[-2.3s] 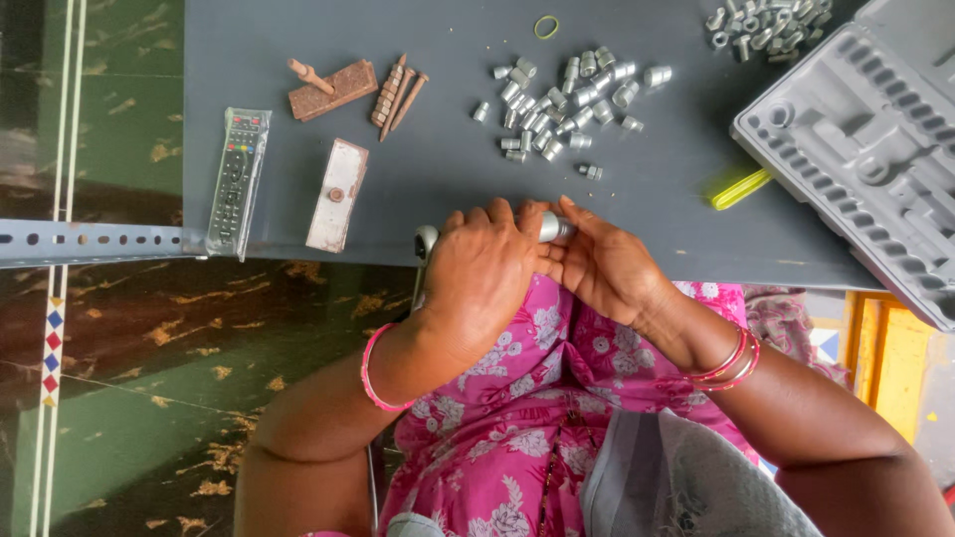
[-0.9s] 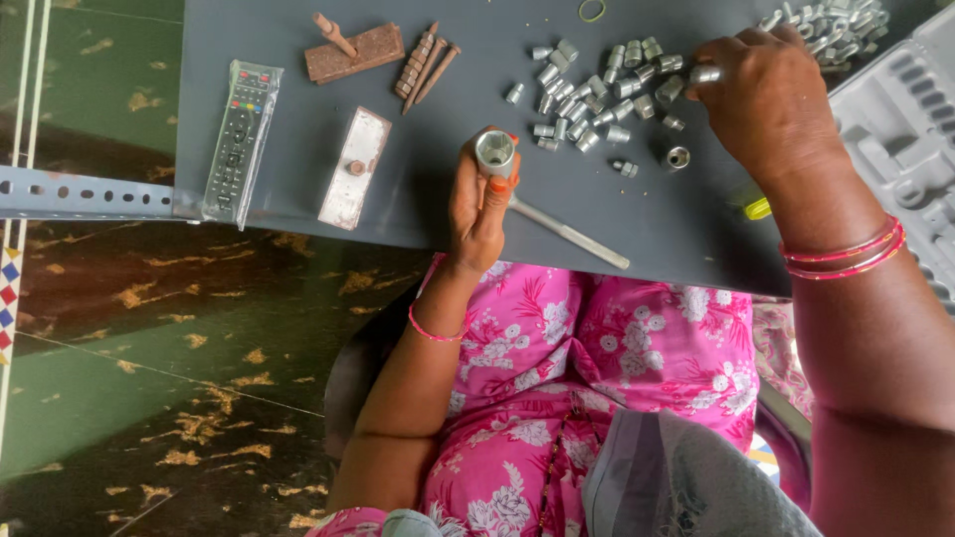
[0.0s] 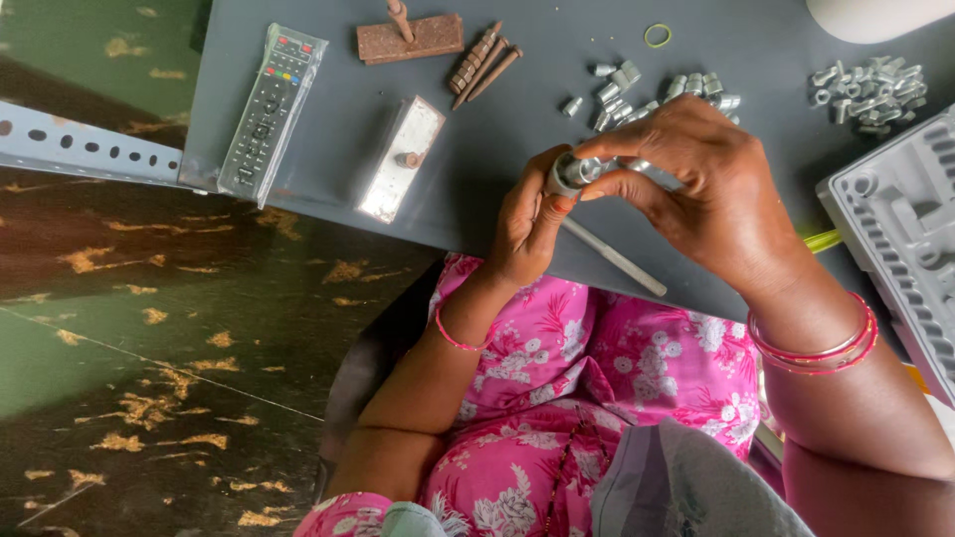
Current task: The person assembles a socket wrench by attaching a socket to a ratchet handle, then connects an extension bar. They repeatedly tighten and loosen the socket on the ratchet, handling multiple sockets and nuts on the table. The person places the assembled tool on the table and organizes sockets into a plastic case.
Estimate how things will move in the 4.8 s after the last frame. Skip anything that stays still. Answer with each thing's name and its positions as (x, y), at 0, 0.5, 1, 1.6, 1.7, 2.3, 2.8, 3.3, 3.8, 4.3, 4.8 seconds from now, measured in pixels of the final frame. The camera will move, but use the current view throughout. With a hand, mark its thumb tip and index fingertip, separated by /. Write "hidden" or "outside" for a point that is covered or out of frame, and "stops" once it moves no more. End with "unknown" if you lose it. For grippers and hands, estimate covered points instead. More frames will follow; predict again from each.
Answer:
ratchet handle with extension bar: (585, 236) (584, 238) (565, 299) (580, 270) (582, 265) (596, 236) (602, 217) (599, 219) (599, 224) (607, 224) (630, 217)
large chrome socket: (566, 176) (574, 180) (609, 197) (634, 255) (638, 253) (604, 150) (558, 149) (561, 155) (578, 162) (587, 165) (599, 256)
small steel hex nut fitting: (586, 170) (578, 178) hidden hidden hidden (755, 163) stops
small steel hex nut fitting: (713, 131) (713, 131) (713, 131) (713, 131) (713, 131) (713, 131) (713, 131) (713, 128) (674, 149) (592, 164) (601, 258)
left hand: (563, 193)/(574, 151) (566, 201)/(578, 159) (604, 220)/(598, 173) (628, 267)/(611, 235) (630, 269)/(615, 234) (604, 181)/(604, 134) (564, 177)/(571, 143) (567, 178)/(575, 153) (573, 183)/(586, 145) (581, 186)/(600, 145) (589, 261)/(609, 226)
right hand: (593, 190)/(590, 145) (601, 202)/(597, 150) (696, 165)/(636, 173) (644, 225)/(605, 239) (648, 229)/(610, 237) (736, 174)/(748, 157) (801, 138)/(802, 114) (723, 143)/(724, 117) (669, 175)/(685, 128) (616, 194)/(617, 120) (659, 188)/(654, 161)

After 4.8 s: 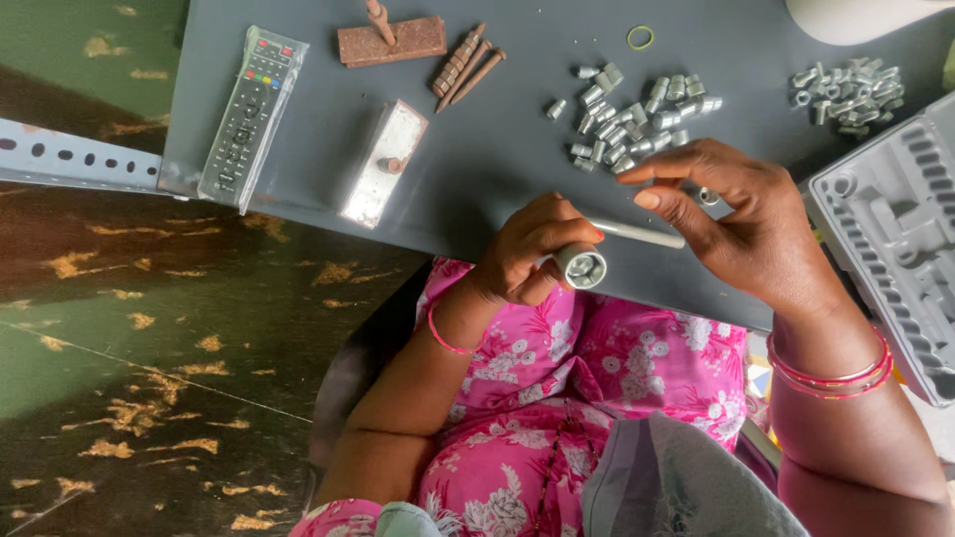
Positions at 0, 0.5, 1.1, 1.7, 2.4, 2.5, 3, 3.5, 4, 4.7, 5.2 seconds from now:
ratchet handle with extension bar: (612, 228) (598, 232) (614, 258) (632, 289) (631, 240) (628, 242) (639, 228) (638, 233) (636, 226) (608, 328) (644, 384)
large chrome socket: (582, 267) (565, 239) (622, 253) (594, 255) (589, 265) (579, 255) (586, 233) (605, 247) (576, 258) (586, 281) (591, 267)
small steel hex nut fitting: (585, 268) (568, 238) (648, 214) (720, 192) (756, 118) (742, 127) stops
left hand: (572, 273)/(592, 237) (572, 253)/(580, 210) (617, 271)/(598, 235) (595, 291)/(613, 224) (597, 278)/(601, 240) (592, 270)/(594, 232) (594, 255)/(600, 224) (629, 272)/(618, 220) (623, 255)/(601, 270) (588, 241)/(627, 253) (590, 178)/(623, 250)
right hand: (638, 200)/(633, 174) (642, 257)/(607, 234) (637, 218)/(592, 230) (706, 204)/(709, 159) (732, 137)/(743, 112) (720, 139)/(732, 114) (720, 132)/(736, 108) (635, 251)/(641, 221) (638, 239)/(647, 217) (617, 320)/(609, 297) (625, 376)/(631, 351)

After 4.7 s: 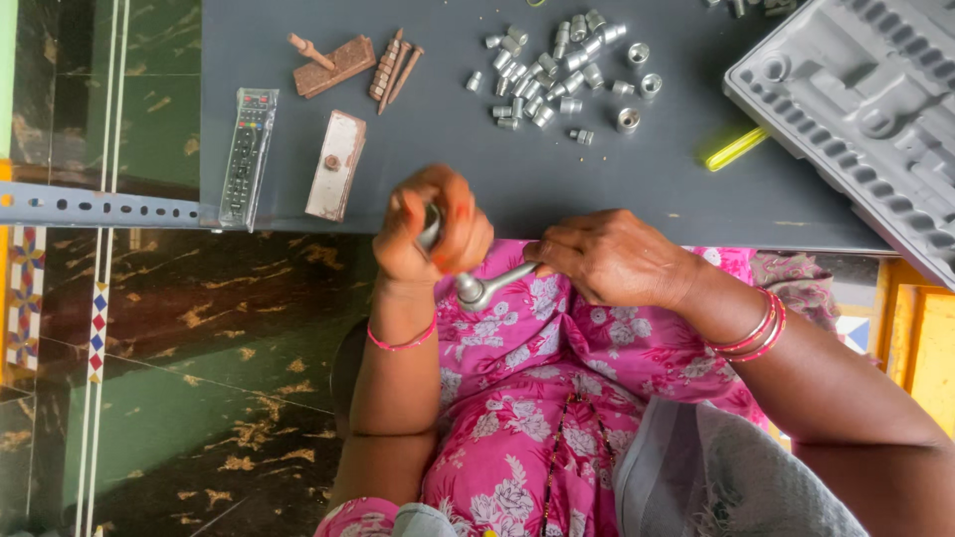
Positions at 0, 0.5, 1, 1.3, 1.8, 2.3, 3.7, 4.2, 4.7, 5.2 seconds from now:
ratchet handle with extension bar: (507, 277) (537, 324) (560, 290) (465, 173) (535, 93) (579, 132) (558, 124) (593, 87) (579, 109) (560, 138)
large chrome socket: (428, 231) (421, 217) (468, 170) (336, 137) (434, 71) (474, 91) (450, 121) (488, 107) (472, 132) (451, 119)
left hand: (413, 193)/(469, 198) (396, 138)/(428, 193) (443, 102)/(488, 157) (291, 69)/(332, 129) (383, 42)/(419, 21) (427, 9)/outside (419, 60)/(470, 111) (445, 36)/(466, 68) (416, 56)/(457, 86) (398, 51)/(449, 87)
right hand: (549, 273)/(534, 252) (547, 324)/(552, 299) (584, 284)/(609, 250) (471, 178)/(497, 51) outside/(627, 36) outside/(664, 65) (673, 28)/(658, 102) (696, 48)/(673, 116) (691, 53)/(673, 118) (642, 27)/(655, 95)

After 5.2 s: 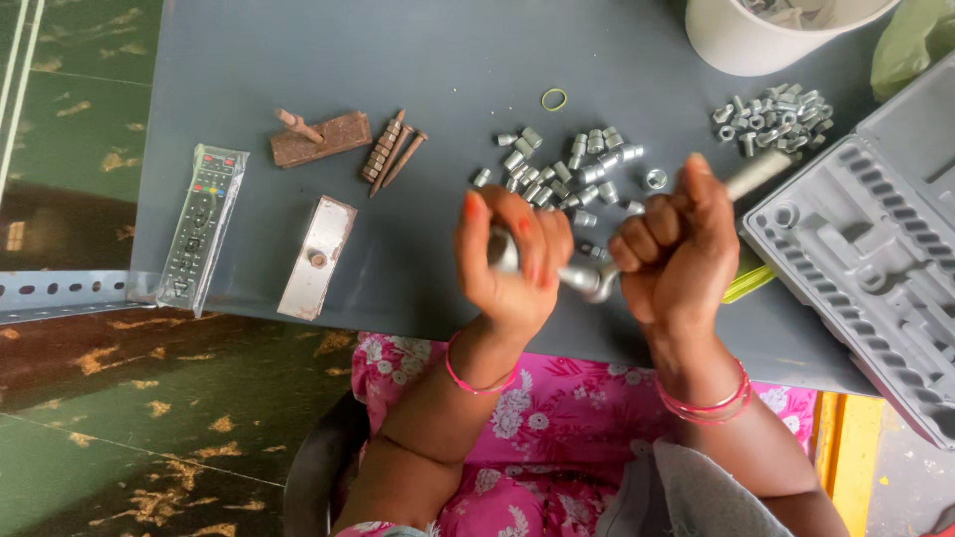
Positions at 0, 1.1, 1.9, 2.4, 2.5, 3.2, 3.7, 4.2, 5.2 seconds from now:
ratchet handle with extension bar: (612, 272) (600, 282) (590, 237) (590, 283) (596, 240) (627, 229) (598, 260) (629, 280) (640, 232)
large chrome socket: (506, 251) hidden (485, 202) (483, 260) (489, 213) (511, 199) (486, 231) (461, 246) (515, 205)
left hand: (455, 176)/(505, 214) (399, 241)/(460, 273) (444, 143)/(470, 158) (436, 194)/(481, 237) (447, 154)/(475, 169) (456, 166)/(481, 171) (453, 177)/(483, 189) (422, 182)/(463, 250) (446, 168)/(480, 155)
right hand: (695, 163)/(696, 225) (669, 167)/(661, 230) (647, 196)/(648, 241) (681, 162)/(677, 231) (676, 208)/(660, 258) (657, 248)/(655, 276) (694, 163)/(684, 219) (681, 145)/(680, 216) (663, 275)/(662, 300)

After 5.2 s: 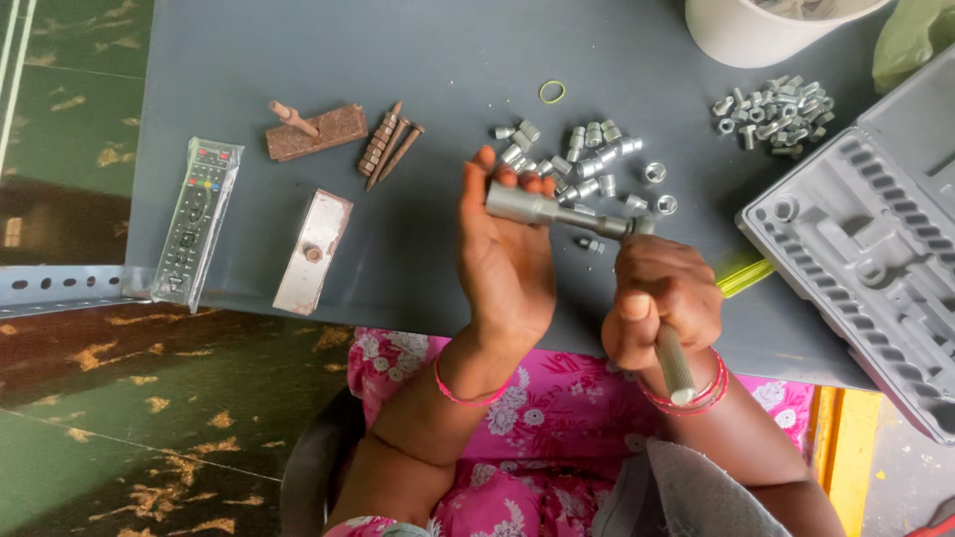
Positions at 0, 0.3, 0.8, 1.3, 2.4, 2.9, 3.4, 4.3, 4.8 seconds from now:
ratchet handle with extension bar: (643, 233) (599, 294) (596, 288) (556, 286) (671, 224) (634, 230) (613, 261) (624, 250) (622, 247)
large chrome socket: (519, 204) (492, 321) (464, 259) (442, 212) (552, 197) (530, 191) (492, 234) (515, 184) (505, 196)
left hand: (451, 167)/(485, 154) (437, 266)/(505, 314) (422, 173)/(462, 243) (405, 149)/(444, 187) (507, 167)/(528, 165) (475, 157)/(524, 160) (471, 177)/(497, 247) (476, 139)/(507, 140) (507, 170)/(520, 158)
right hand: (666, 275)/(664, 301) (675, 156)/(687, 217) (685, 143)/(691, 213) (665, 273)/(658, 296) (674, 265)/(671, 283) (733, 189)/(714, 236) (697, 133)/(701, 196) (715, 127)/(718, 193) (730, 134)/(723, 205)

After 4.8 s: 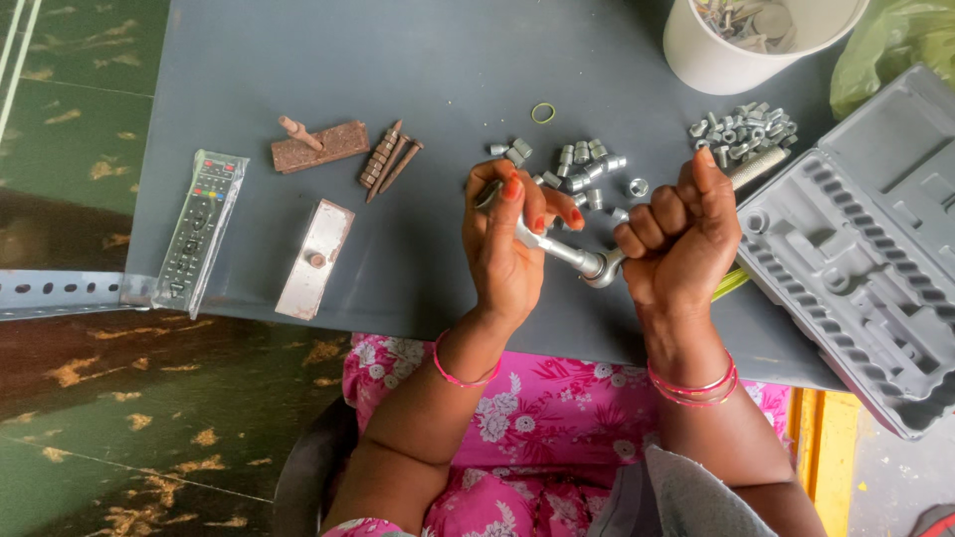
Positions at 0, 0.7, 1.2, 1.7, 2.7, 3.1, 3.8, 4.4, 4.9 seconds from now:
ratchet handle with extension bar: (613, 260) (611, 266) (615, 269) (612, 273) (586, 299) (599, 269) (590, 281) (595, 267) (561, 236)
large chrome socket: (504, 209) (490, 219) (492, 230) (489, 217) (509, 246) (498, 213) (501, 242) (495, 203) (424, 203)
left hand: (507, 184)/(518, 173) (515, 203)/(510, 193) (523, 212)/(511, 205) (510, 203)/(509, 196) (541, 252)/(537, 235) (459, 170)/(494, 196) (478, 202)/(503, 238) (457, 169)/(505, 192) (400, 170)/(433, 204)
right hand: (711, 155)/(706, 220) (701, 155)/(698, 221) (704, 160)/(698, 224) (700, 165)/(694, 227) (626, 177)/(641, 225) (698, 185)/(679, 244) (644, 169)/(649, 226) (668, 160)/(665, 221) (622, 175)/(604, 144)

